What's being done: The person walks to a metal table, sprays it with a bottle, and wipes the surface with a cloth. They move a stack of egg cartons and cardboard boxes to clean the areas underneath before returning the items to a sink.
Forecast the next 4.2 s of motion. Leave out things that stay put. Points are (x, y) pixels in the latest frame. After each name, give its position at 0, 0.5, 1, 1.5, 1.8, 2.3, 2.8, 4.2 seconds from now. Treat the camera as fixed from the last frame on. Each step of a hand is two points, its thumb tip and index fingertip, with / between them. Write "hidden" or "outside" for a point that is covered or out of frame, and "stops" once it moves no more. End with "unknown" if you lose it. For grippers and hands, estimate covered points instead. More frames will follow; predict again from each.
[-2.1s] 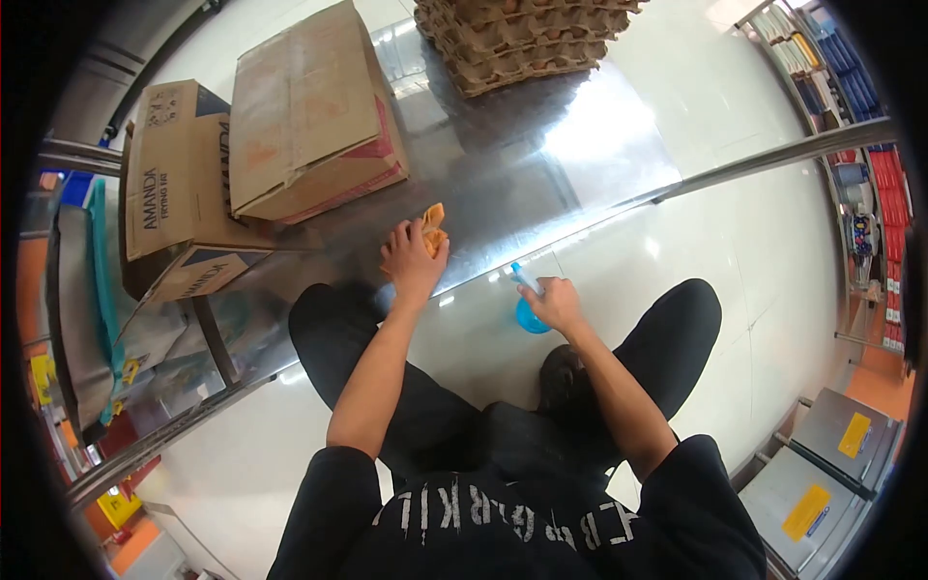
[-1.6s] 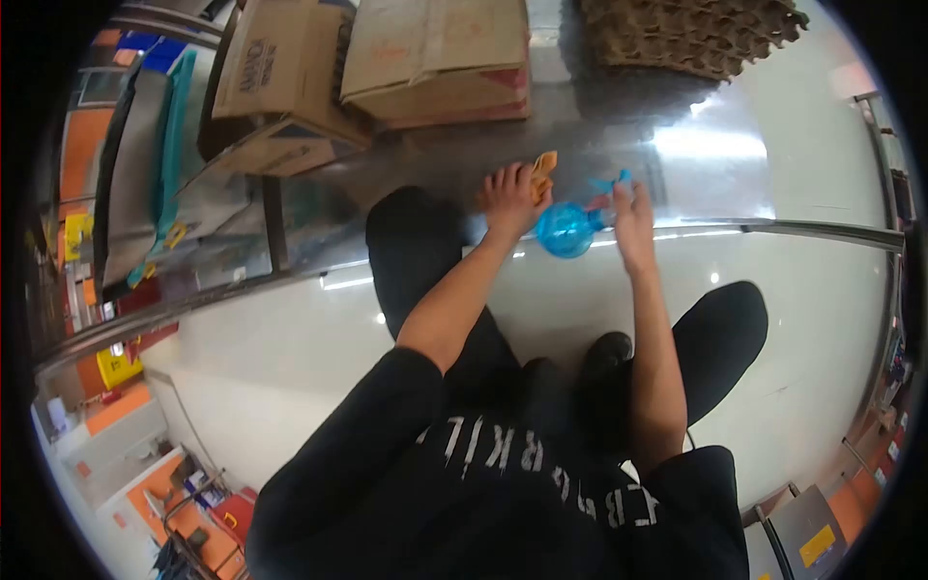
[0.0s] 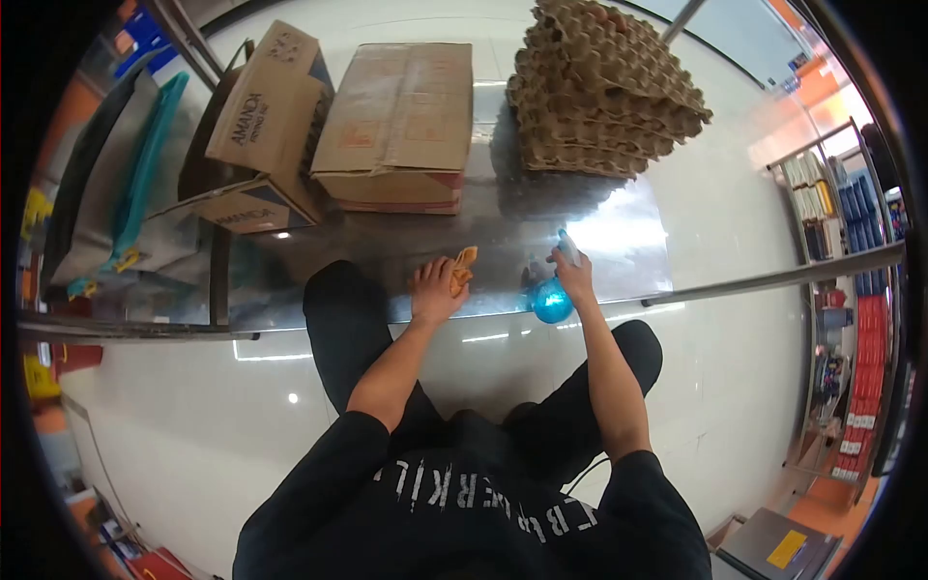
blue spray bottle: (552, 296) (559, 272) (581, 243) (591, 227) (589, 227) (593, 232) (579, 234) (516, 237)
right hand: (554, 251)/(554, 252) (572, 230)/(570, 236) (595, 207)/(593, 213) (606, 197)/(602, 197) (604, 196)/(599, 196) (608, 201)/(603, 201) (586, 196)/(583, 197) (504, 198)/(507, 194)

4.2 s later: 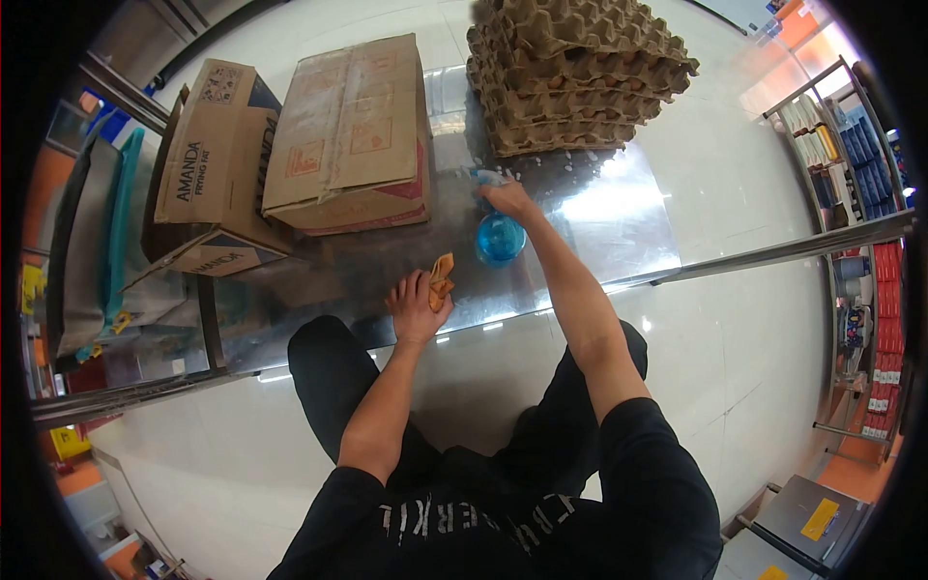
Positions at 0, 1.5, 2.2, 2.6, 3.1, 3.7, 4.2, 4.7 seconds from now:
blue spray bottle: (499, 232) (619, 313) stops
orange cloth: hidden (515, 284) (615, 202) (602, 158) (518, 174) (537, 164) (592, 190) (455, 191)
right hand: (476, 194)/(481, 187) (586, 348)/(601, 356) (595, 205)/(624, 191) (584, 160)/(609, 152) (519, 194)/(524, 169) (513, 182)/(527, 163) (570, 199)/(588, 184) (457, 209)/(457, 185)

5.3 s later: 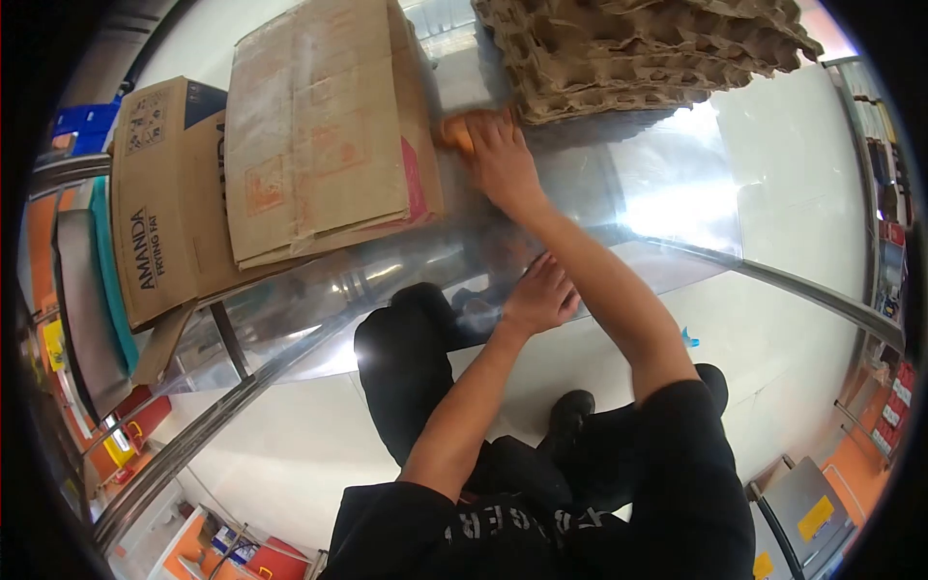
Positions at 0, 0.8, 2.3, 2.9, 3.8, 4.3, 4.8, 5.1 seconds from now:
orange cloth: (465, 132) (487, 144) (598, 225) (600, 260) (544, 321) (324, 368) (510, 324) (476, 363)
left hand: (574, 301)/(577, 268) (574, 292)/(575, 267) (562, 299)/(572, 280) (377, 376)/(381, 358) (307, 358)/(290, 346) (295, 366)/(270, 350) (328, 372)/(309, 357) (362, 402)/(344, 370)
right hand: (462, 154)/(472, 120) (488, 167)/(500, 130) (614, 245)/(622, 229) (598, 276)/(608, 255) (506, 326)/(526, 316) (342, 380)/(340, 372) (517, 347)/(520, 323) (469, 374)/(471, 347)

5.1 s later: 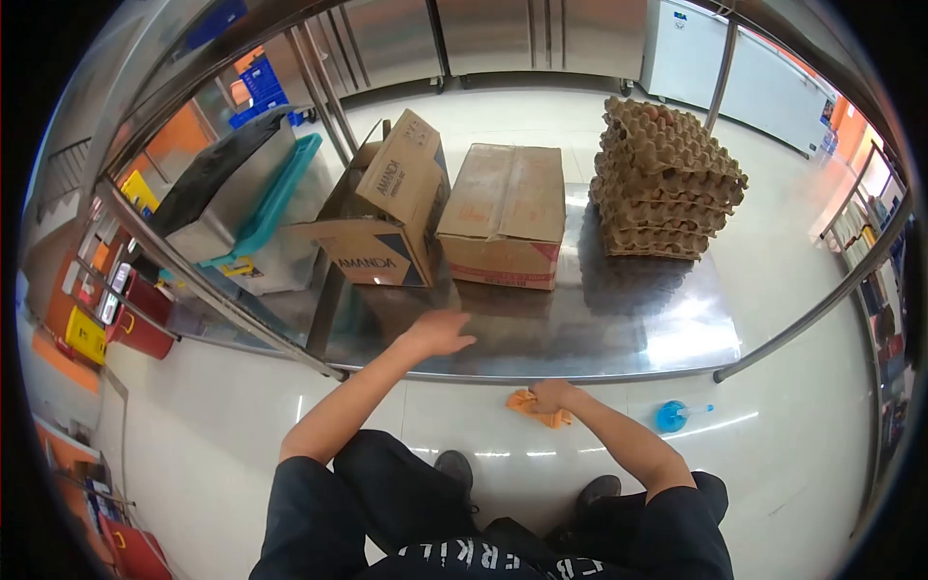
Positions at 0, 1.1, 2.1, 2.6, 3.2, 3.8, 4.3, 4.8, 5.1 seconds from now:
blue spray bottle: (674, 416) (673, 417) outside outside (93, 327) (90, 317) (89, 312) (98, 289) (96, 274)
orange cloth: (536, 407) (540, 378) (192, 563) (102, 475) hidden (76, 426) (87, 413) (70, 342) (80, 338)
left hand: (475, 346)/(467, 327) (530, 378)/(531, 362) (216, 579)/(229, 571) (84, 490)/(86, 484) unknown
right hand: (529, 411)/(535, 396) (679, 420)/(685, 420) outside outside (91, 328)/(98, 325) (93, 333)/(98, 328) (87, 309)/(92, 308) (97, 285)/(99, 286) (94, 273)/(97, 271)

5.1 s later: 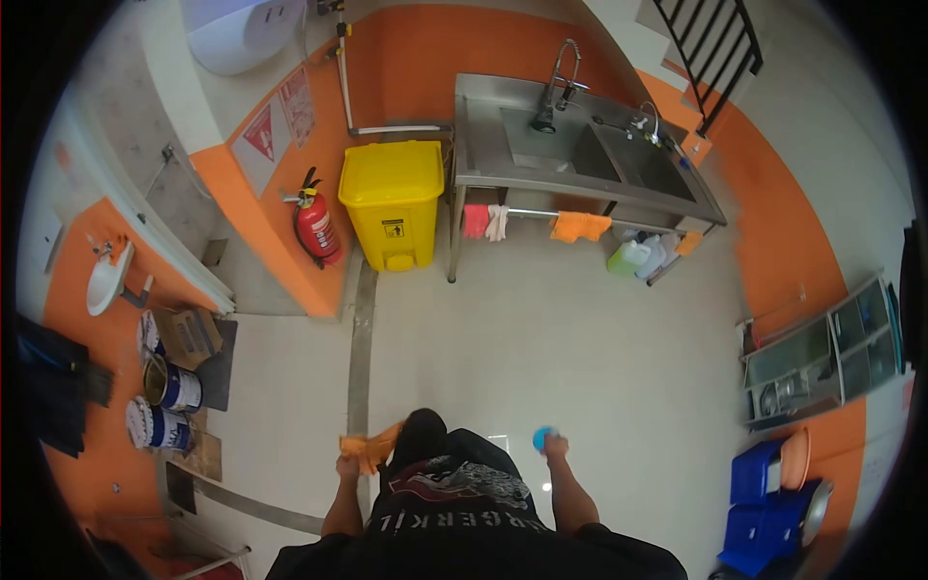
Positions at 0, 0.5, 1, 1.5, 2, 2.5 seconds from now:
blue spray bottle: (544, 439) (521, 165) (496, 100) (489, 93) hidden hidden
orange cloth: (370, 448) (399, 366) (455, 275) (498, 265) (510, 232) (520, 223)
left hand: (356, 454)/(356, 456) (391, 342)/(394, 351) (445, 276)/(447, 285) (493, 257)/(488, 261) (534, 211)/(528, 209) (534, 306)/(529, 317)
right hand: (545, 433)/(551, 441) (532, 162)/(534, 174) (497, 89)/(503, 90) (504, 100)/(503, 98) (545, 172)/(542, 176) (549, 240)/(549, 241)

